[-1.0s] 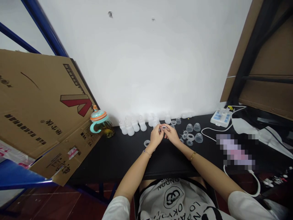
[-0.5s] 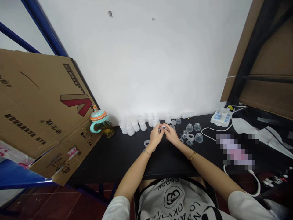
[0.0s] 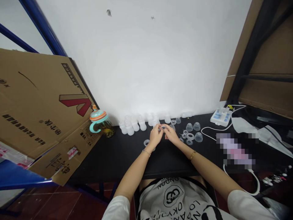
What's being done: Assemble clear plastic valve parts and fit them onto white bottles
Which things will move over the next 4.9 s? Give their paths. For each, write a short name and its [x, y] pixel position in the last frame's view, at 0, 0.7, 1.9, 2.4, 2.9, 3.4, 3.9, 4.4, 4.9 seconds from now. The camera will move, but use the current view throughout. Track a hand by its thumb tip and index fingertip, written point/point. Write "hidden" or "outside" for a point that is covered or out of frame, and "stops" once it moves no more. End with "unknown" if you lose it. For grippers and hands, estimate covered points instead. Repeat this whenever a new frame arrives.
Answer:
right hand: [163, 129]/[160, 126] [164, 127]/[160, 127] [165, 129]/[161, 128] [164, 129]/[160, 127] [164, 129]/[161, 128] [164, 129]/[161, 128] [165, 129]/[161, 129] [166, 129]/[162, 123] [164, 127]/[163, 121]

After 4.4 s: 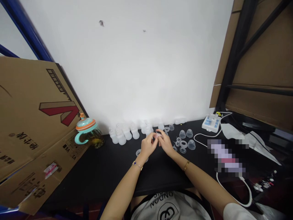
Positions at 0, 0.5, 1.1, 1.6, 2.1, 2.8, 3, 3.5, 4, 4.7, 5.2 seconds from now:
left hand: [156, 138]/[157, 136] [156, 135]/[157, 132] [153, 137]/[156, 131] [153, 137]/[156, 132] [154, 137]/[156, 132] [149, 133]/[148, 127] [149, 134]/[151, 128] [154, 139]/[155, 130] [154, 136]/[155, 132] [153, 135]/[154, 135] [154, 135]/[155, 132]
right hand: [159, 137]/[155, 131] [157, 135]/[156, 128] [154, 136]/[156, 129] [154, 137]/[156, 131] [154, 136]/[157, 127] [156, 134]/[160, 126] [156, 135]/[158, 130] [154, 138]/[155, 133] [154, 135]/[153, 134] [156, 134]/[155, 135] [157, 131]/[156, 134]

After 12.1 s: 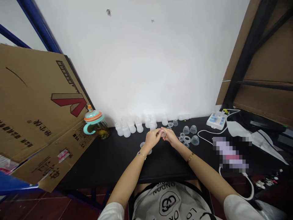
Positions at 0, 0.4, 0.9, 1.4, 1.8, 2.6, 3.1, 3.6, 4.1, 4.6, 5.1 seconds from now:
left hand: [161, 132]/[163, 131] [161, 132]/[163, 130] [161, 133]/[163, 131] [162, 134]/[163, 131] [163, 134]/[163, 131] [162, 132]/[163, 130] [162, 132]/[163, 130] [161, 132]/[163, 130] [163, 133]/[163, 130] [164, 132]/[163, 128] [152, 126]/[147, 122]

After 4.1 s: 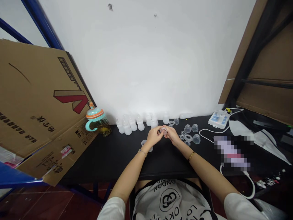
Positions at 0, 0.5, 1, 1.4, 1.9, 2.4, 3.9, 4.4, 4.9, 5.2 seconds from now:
clear nipple and collar assembly: [163, 131] [163, 129] [164, 127] [164, 127] [163, 127] [164, 127] [167, 123] stops
white plastic bottle: [154, 123] [154, 123] [154, 123] [154, 123] [156, 127] [156, 127] [160, 129] [160, 130] stops
left hand: [164, 131]/[165, 128] [165, 131]/[164, 126] [153, 124]/[148, 120] [156, 127]/[152, 124] [157, 128]/[153, 125] [157, 128]/[154, 125] [163, 131]/[160, 127] [163, 132]/[162, 127] [163, 131]/[162, 128] [163, 131]/[163, 130]
right hand: [163, 125]/[163, 130] [164, 124]/[164, 129] [165, 123]/[166, 126] [165, 123]/[166, 125] [165, 124]/[165, 125] [166, 124]/[166, 124] [168, 121]/[168, 121] stops

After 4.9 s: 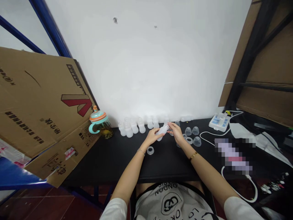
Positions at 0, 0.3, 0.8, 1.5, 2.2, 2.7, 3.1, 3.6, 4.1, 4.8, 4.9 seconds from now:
left hand: [164, 134]/[163, 131] [164, 133]/[164, 133] [164, 133]/[164, 132] [164, 133]/[163, 131] [163, 130]/[164, 133] [160, 129]/[165, 131] [161, 129]/[164, 131] [163, 130]/[164, 132] [164, 132]/[164, 131] [164, 134]/[162, 128] [164, 134]/[161, 128]

